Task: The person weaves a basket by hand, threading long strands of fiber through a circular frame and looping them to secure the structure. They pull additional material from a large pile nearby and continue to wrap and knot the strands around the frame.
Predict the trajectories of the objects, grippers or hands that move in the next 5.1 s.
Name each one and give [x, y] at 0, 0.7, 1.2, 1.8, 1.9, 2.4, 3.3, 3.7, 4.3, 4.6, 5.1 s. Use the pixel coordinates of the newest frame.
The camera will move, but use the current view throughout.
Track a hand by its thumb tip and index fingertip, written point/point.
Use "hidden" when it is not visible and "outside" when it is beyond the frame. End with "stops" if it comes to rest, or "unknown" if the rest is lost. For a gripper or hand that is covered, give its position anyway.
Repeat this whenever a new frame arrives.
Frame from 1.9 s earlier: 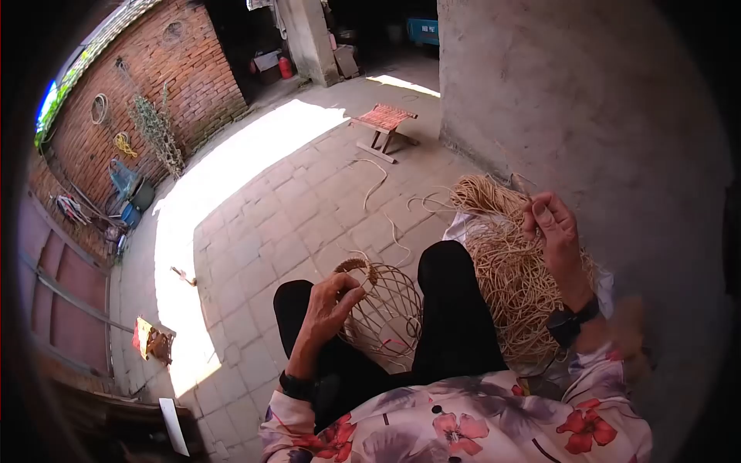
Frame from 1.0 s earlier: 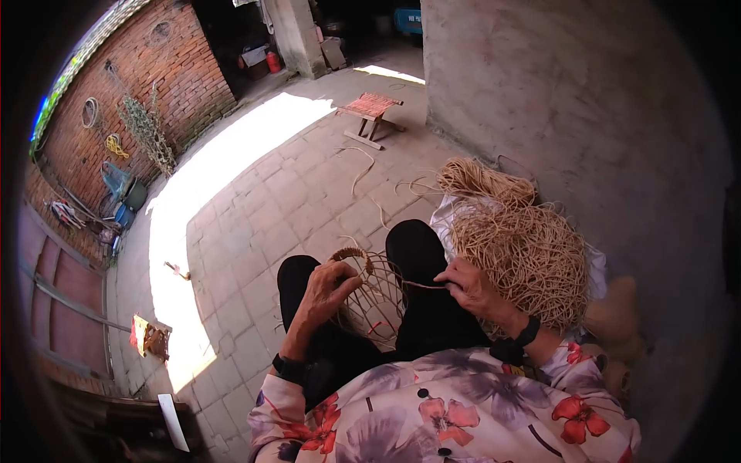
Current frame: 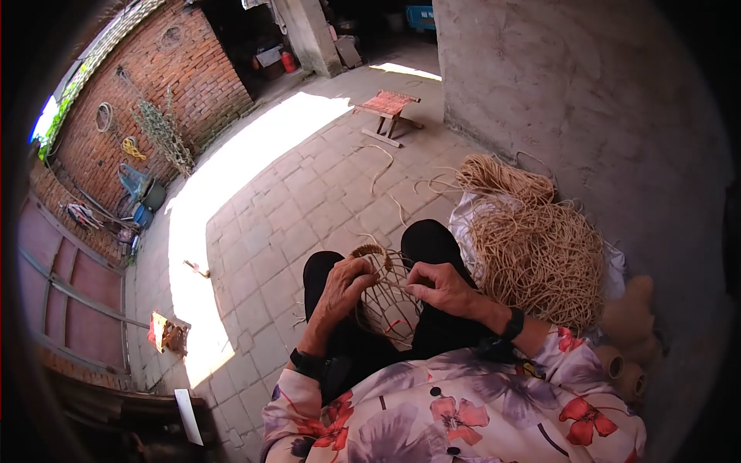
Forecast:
long tan fiber strand: [404, 285] [395, 271] [376, 265] [398, 262] [399, 261] [396, 265] [442, 274] [449, 274] [454, 274] [448, 272] [447, 272]
right hand: [408, 290]/[411, 288] [397, 280]/[403, 280] [373, 269]/[376, 257] [391, 292]/[393, 291] [392, 292]/[393, 290] [392, 290]/[393, 289] [387, 281]/[392, 277] [391, 277]/[399, 271] [404, 288]/[395, 278] [392, 286]/[396, 284] [393, 286]/[395, 280]

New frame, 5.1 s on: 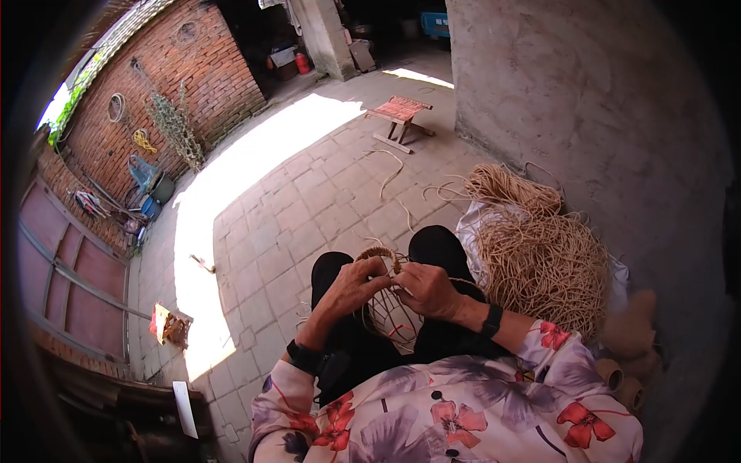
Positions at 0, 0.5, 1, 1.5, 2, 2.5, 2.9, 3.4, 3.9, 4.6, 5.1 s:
long tan fiber strand: [452, 279] [453, 278] [449, 277] [451, 280] [451, 278] [464, 284] [464, 288] [461, 285] [459, 284] [467, 292] [456, 281]
right hand: [398, 290]/[400, 284] [398, 294]/[402, 284] [396, 290]/[397, 285] [395, 285]/[395, 281] [397, 281]/[391, 279] [413, 284]/[410, 274] [413, 290]/[402, 281] [410, 300]/[396, 289] [408, 300]/[400, 290] [412, 304]/[418, 299] [397, 284]/[403, 282]

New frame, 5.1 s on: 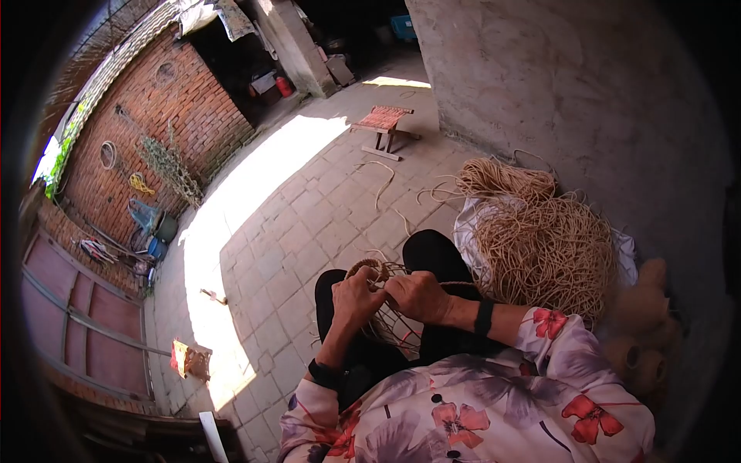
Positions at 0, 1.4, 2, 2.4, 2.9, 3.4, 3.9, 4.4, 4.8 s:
long tan fiber strand: [446, 284] [377, 275] [375, 283] [410, 310] [504, 211] [406, 276] [360, 268] [422, 252] [424, 240]
right hand: [389, 294]/[394, 291] [389, 291]/[382, 285] [381, 295]/[375, 282] [388, 297]/[386, 286] [633, 133]/[622, 123] [404, 290]/[400, 274] [362, 278]/[364, 273] [363, 272]/[367, 266] [366, 257]/[369, 250]

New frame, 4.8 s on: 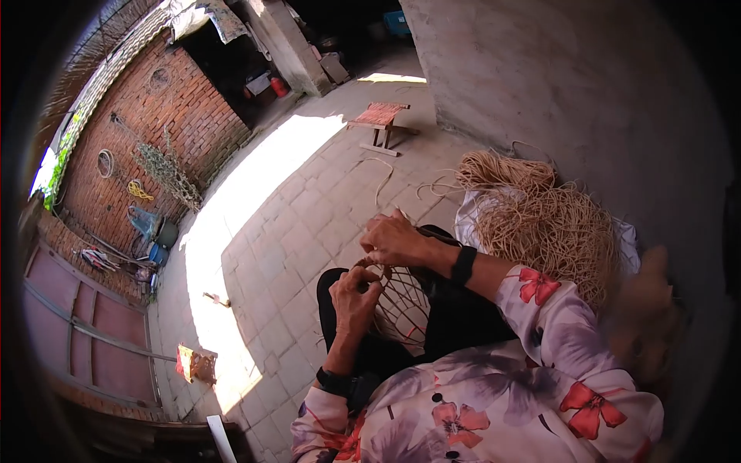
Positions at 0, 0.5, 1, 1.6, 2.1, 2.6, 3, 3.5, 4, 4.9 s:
long tan fiber strand: [426, 234] [429, 233] [425, 235] [491, 184] [432, 236] [426, 237] [418, 228] [423, 231] [430, 280] [404, 282]
left hand: [376, 285]/[372, 281] [381, 283]/[372, 274] [383, 290]/[373, 280] [390, 280]/[383, 279] [380, 279]/[375, 276] [381, 279]/[376, 278] [384, 281]/[379, 278] stops
right hand: [369, 253]/[372, 246] [391, 287]/[390, 280] [393, 288]/[389, 282] [586, 146]/[580, 135] [469, 253]/[466, 255] [403, 253]/[404, 252] [405, 259]/[403, 254] [397, 286]/[396, 280] [454, 279]/[464, 277] [409, 295]/[413, 281]

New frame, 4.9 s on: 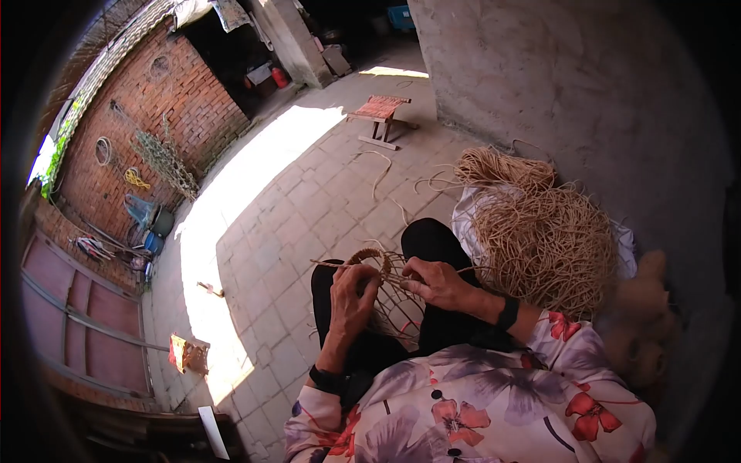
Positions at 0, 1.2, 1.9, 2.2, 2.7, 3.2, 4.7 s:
long tan fiber strand: [399, 277] [394, 293] [396, 286] [393, 282] [390, 272] [385, 269] [453, 222]
left hand: [377, 279]/[374, 276] [382, 283]/[375, 274] [382, 280]/[385, 252] [381, 284]/[380, 250] [379, 281]/[370, 252] [379, 285]/[373, 258] [383, 284]/[373, 271]
right hand: [403, 289]/[408, 276] [413, 307]/[411, 302] [410, 299]/[413, 292] [401, 296]/[401, 286] [394, 280]/[393, 274] [386, 281]/[390, 274] [539, 152]/[508, 181]

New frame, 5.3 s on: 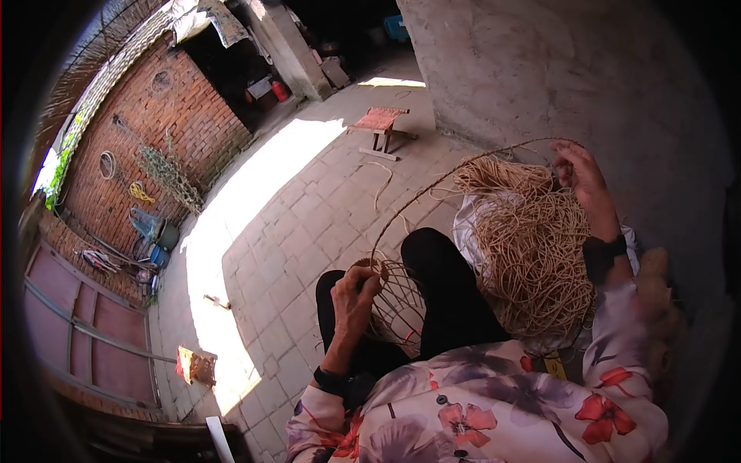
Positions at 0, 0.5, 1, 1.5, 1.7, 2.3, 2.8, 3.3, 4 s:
long tan fiber strand: [457, 169] [424, 235] [427, 230] [425, 233] [426, 231] [435, 280] [418, 286] [444, 278] [443, 277]
left hand: [375, 280]/[374, 276] [376, 275]/[372, 277] [379, 279]/[376, 273] [376, 284]/[368, 273] [375, 284]/[367, 274] [379, 294]/[374, 288] [369, 291]/[363, 287] [376, 296]/[372, 278] [378, 290]/[379, 261]
right hand: [560, 145]/[552, 145] [472, 261]/[472, 266] [400, 289]/[399, 280] [389, 292]/[393, 281] [389, 290]/[392, 281] [466, 276]/[477, 274] [431, 281]/[430, 266] [408, 308]/[396, 303] [393, 300]/[399, 298]

